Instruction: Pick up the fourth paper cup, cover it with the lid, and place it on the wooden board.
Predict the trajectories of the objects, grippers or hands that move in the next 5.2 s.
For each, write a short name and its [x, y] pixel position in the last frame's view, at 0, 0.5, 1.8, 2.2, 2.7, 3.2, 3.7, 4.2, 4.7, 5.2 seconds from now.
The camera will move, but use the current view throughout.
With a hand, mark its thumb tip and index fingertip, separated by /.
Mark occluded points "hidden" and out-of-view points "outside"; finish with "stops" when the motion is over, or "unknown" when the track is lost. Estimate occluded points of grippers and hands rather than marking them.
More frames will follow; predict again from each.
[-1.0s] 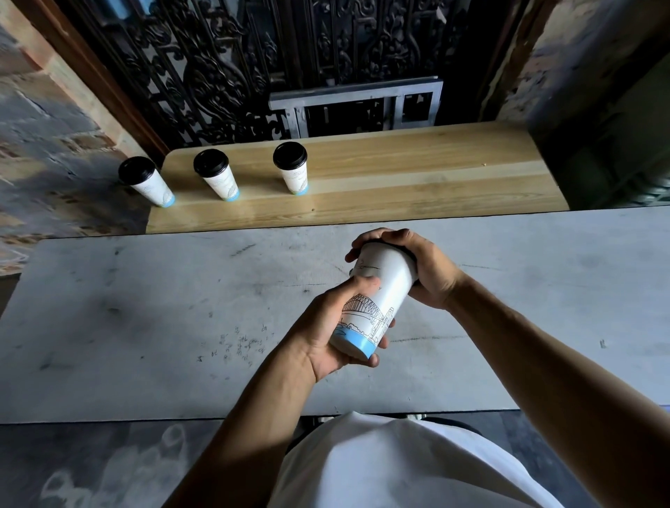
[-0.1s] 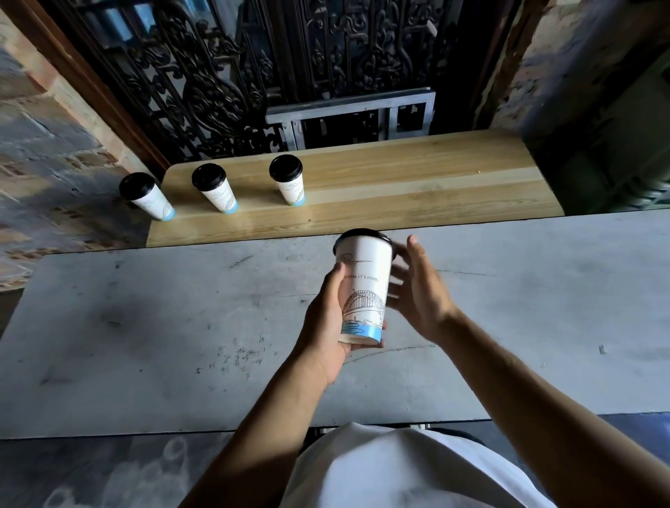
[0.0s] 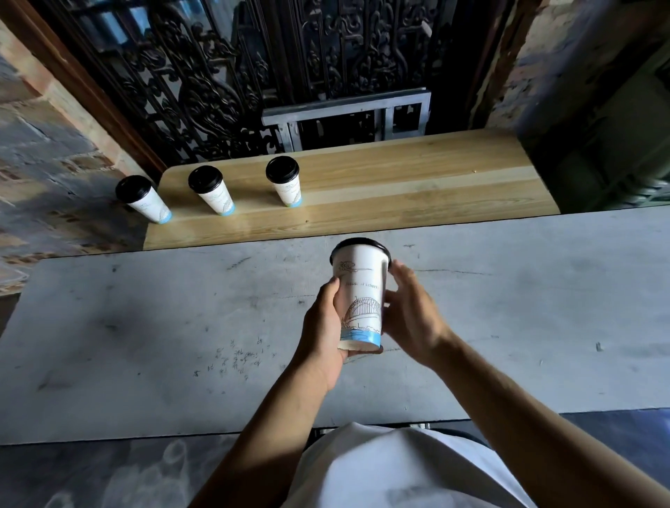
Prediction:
white printed paper cup with black lid: [360, 293] [377, 304] [380, 306] [382, 305] [383, 302] [376, 302] [373, 305] [369, 298] [368, 298] [349, 292]
left hand: [343, 278]/[367, 288] [366, 297]/[356, 276] [344, 308]/[365, 293] [362, 300]/[357, 292] [357, 310]/[367, 291] [358, 305]/[353, 290] [335, 321]/[358, 297] [350, 310]/[344, 297] [341, 309]/[349, 289] [332, 314]/[331, 284]
right hand: [391, 263]/[360, 279] [400, 288]/[381, 274] [390, 290]/[384, 270] [409, 282]/[391, 259] [399, 283]/[386, 269] [406, 288]/[393, 262] [391, 290]/[381, 274] [395, 300]/[390, 261] [384, 299]/[385, 271] [357, 317]/[358, 274]

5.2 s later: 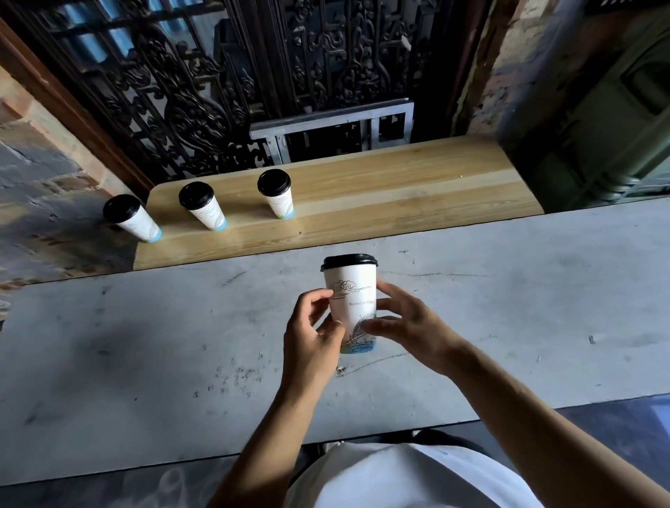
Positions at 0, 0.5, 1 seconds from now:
white printed paper cup with black lid: [353, 302] [358, 283] [349, 205]
left hand: [337, 324]/[335, 294] [361, 299]/[343, 275] [353, 222]/[338, 209]
right hand: [363, 326]/[360, 283] [363, 299]/[365, 282] [358, 226]/[360, 203]

